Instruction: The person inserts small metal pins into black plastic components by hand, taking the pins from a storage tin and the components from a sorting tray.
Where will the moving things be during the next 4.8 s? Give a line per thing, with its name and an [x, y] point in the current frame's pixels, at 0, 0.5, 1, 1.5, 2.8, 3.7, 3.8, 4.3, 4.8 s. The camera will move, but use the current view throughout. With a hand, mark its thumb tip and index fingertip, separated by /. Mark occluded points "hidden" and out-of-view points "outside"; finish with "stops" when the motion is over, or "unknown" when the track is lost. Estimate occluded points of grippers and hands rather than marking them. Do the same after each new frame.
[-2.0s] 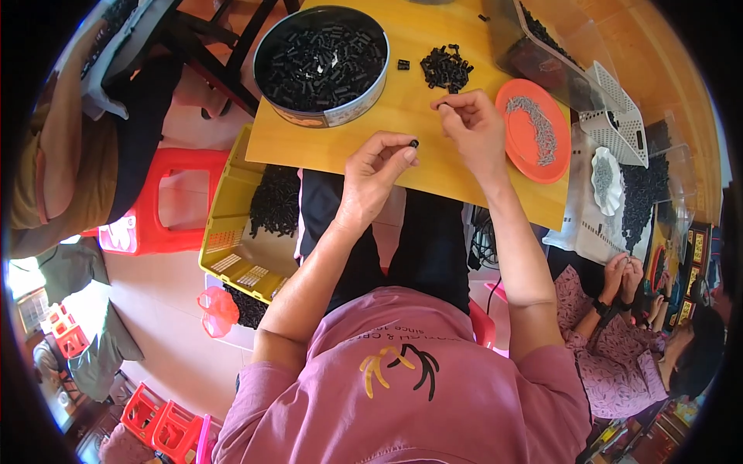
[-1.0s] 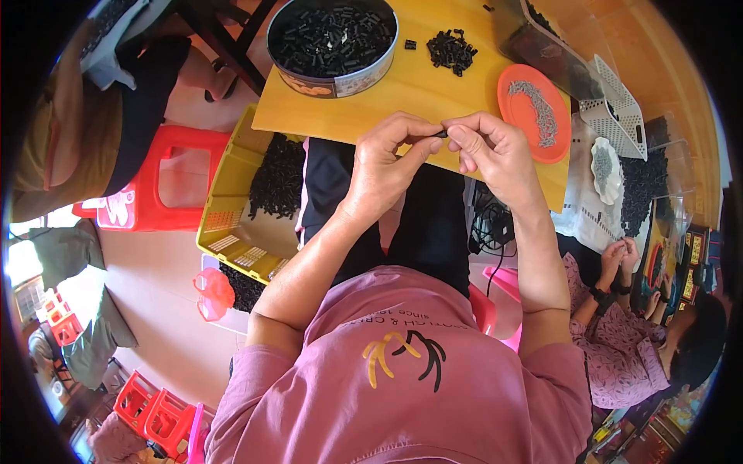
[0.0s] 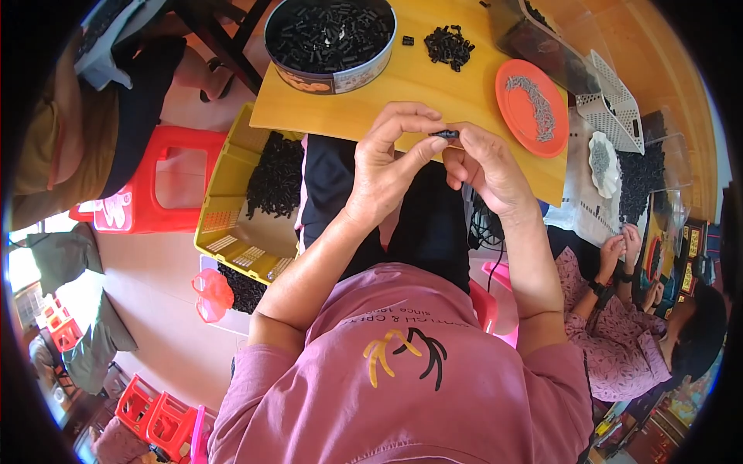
black plastic barrel component: [443, 135] [455, 158] [419, 163] hidden hidden hidden hidden hidden hidden
small black plastic insert: [454, 135] [467, 160] hidden hidden hidden hidden hidden hidden hidden
black plastic barrel component: hidden hidden hidden hidden [430, 85] [452, 139] [457, 143] [446, 134] [446, 135]
left hand: [441, 144]/[439, 127] [449, 165]/[457, 149] [417, 174]/[422, 156] [281, 162]/[266, 141] [401, 123]/[405, 109] [443, 144]/[445, 133] [448, 147]/[451, 137] [441, 141]/[446, 131] [443, 142]/[446, 131]
right hand: [470, 125]/[437, 137] [477, 151]/[442, 151] [425, 151]/[406, 159] [440, 94]/[435, 92] [433, 96]/[435, 83] [461, 149]/[463, 137] [468, 150]/[469, 138] [532, 133]/[532, 128] [520, 125]/[523, 126]

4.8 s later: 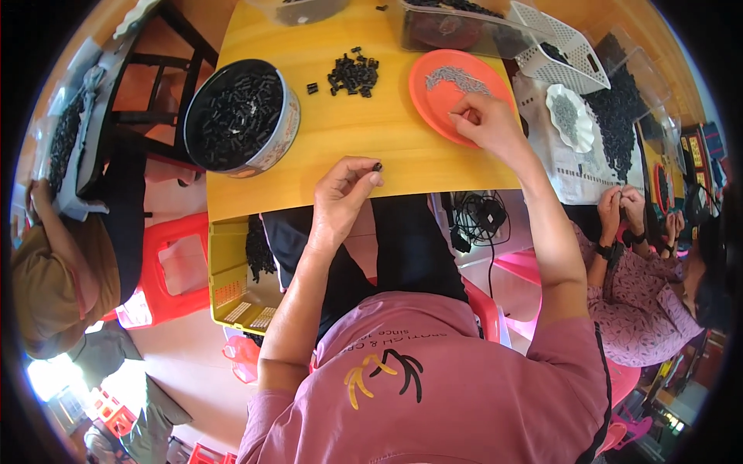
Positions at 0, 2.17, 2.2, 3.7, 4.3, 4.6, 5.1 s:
black plastic barrel component: [377, 167] [357, 166] [357, 165] [355, 164] [362, 169] [362, 170] [368, 185]
small black plastic insert: hidden [354, 91] [354, 92] [367, 152] [367, 164] [366, 167] [374, 184]
left hand: [376, 176]/[376, 163] [355, 175]/[355, 163] [355, 175]/[355, 163] [355, 174]/[353, 161] [357, 179]/[356, 165] [357, 178]/[360, 167] [364, 189]/[370, 182]
right hand: [455, 121]/[459, 120] [362, 99]/[365, 90] [362, 100]/[364, 91] [375, 149]/[371, 148] [368, 163]/[368, 161] [368, 167]/[369, 163] [385, 181]/[378, 176]

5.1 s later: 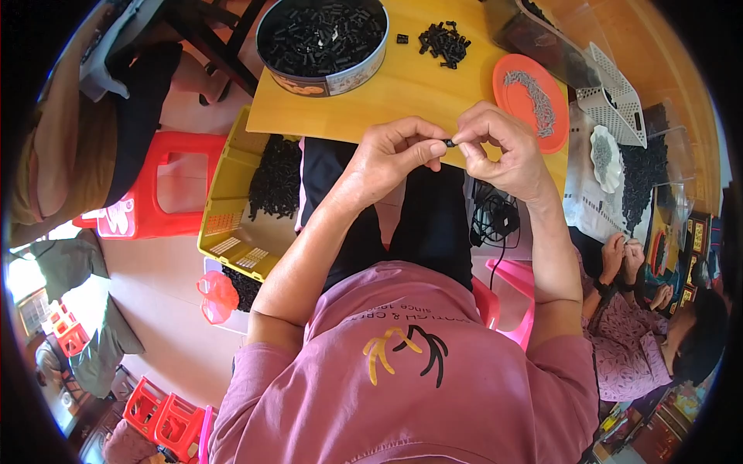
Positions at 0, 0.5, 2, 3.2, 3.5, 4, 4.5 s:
left hand: [442, 145]/[444, 142] [439, 143]/[439, 131] [292, 150]/[279, 132] [437, 132]/[439, 117] stops
right hand: [465, 145]/[465, 137] [463, 133]/[458, 122] [434, 66]/[431, 57] [446, 124]/[445, 120] [481, 128]/[481, 124] [539, 108]/[539, 104] [524, 100]/[526, 97]

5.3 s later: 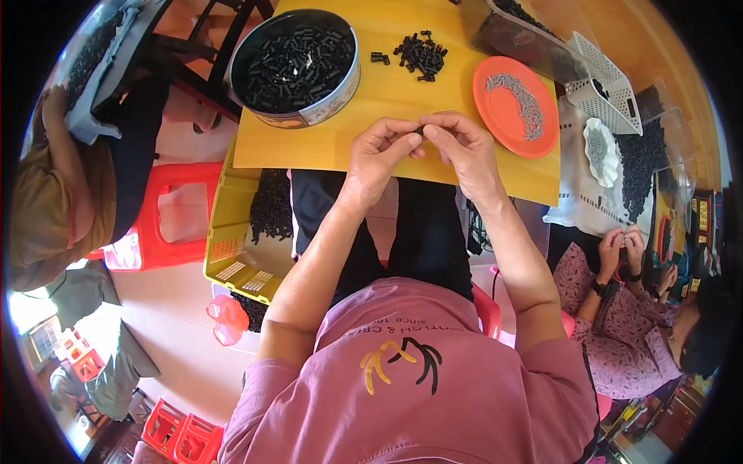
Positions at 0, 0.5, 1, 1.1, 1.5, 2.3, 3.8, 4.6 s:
black plastic barrel component: [419, 131] [413, 122] [413, 125] [413, 126] [417, 133] [422, 143] [423, 152] [426, 165]
small black plastic insert: hidden hidden [416, 87] [421, 90] [436, 114] [428, 141] [428, 152] [437, 163]
right hand: [431, 131]/[424, 122] [435, 106]/[432, 89] [425, 92]/[420, 81] [426, 98]/[422, 87] [438, 119]/[432, 110] [436, 139]/[437, 136] [434, 149]/[438, 153] [446, 156]/[425, 169]

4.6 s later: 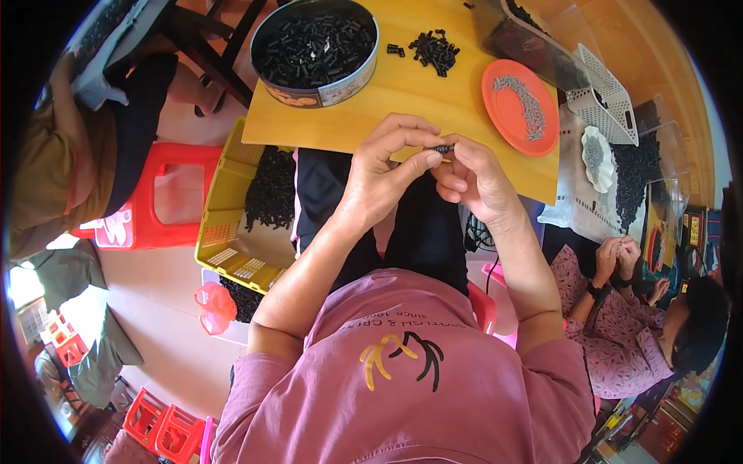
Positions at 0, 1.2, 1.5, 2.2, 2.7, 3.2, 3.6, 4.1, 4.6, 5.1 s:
black plastic barrel component: hidden hidden hidden [424, 76] [429, 102] [448, 122] [429, 123] stops
left hand: [435, 158]/[440, 142] [288, 181]/[288, 170] [378, 157]/[386, 145] [410, 115]/[417, 106] [415, 112]/[416, 99] [447, 131]/[448, 117] [428, 132]/[431, 120] stops
right hand: [459, 142]/[437, 154] [443, 71]/[444, 65] [440, 74]/[440, 70] [430, 81]/[436, 77] [432, 115]/[438, 109] [457, 134]/[461, 124] [522, 124]/[524, 118] [527, 114]/[528, 111] [518, 108]/[521, 106] [456, 120]/[456, 116]

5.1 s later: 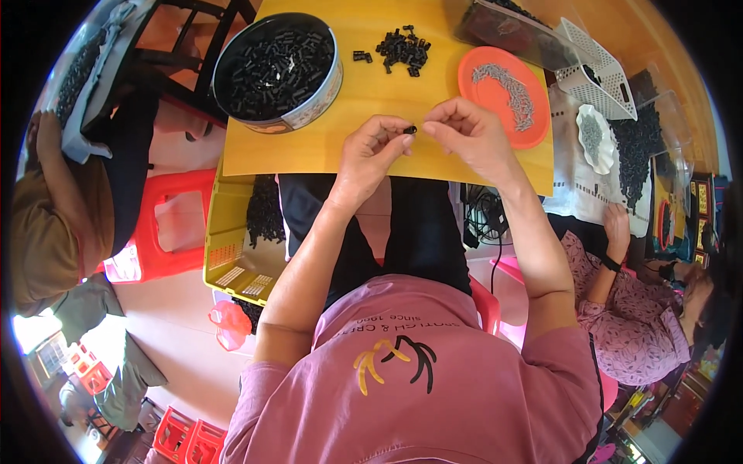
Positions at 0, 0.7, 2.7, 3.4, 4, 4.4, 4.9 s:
right hand: [432, 123]/[433, 119] [416, 129]/[419, 132] [400, 88]/[404, 83] [417, 137]/[416, 130] [417, 137]/[416, 133] [416, 130]/[419, 127] [426, 131]/[419, 122]

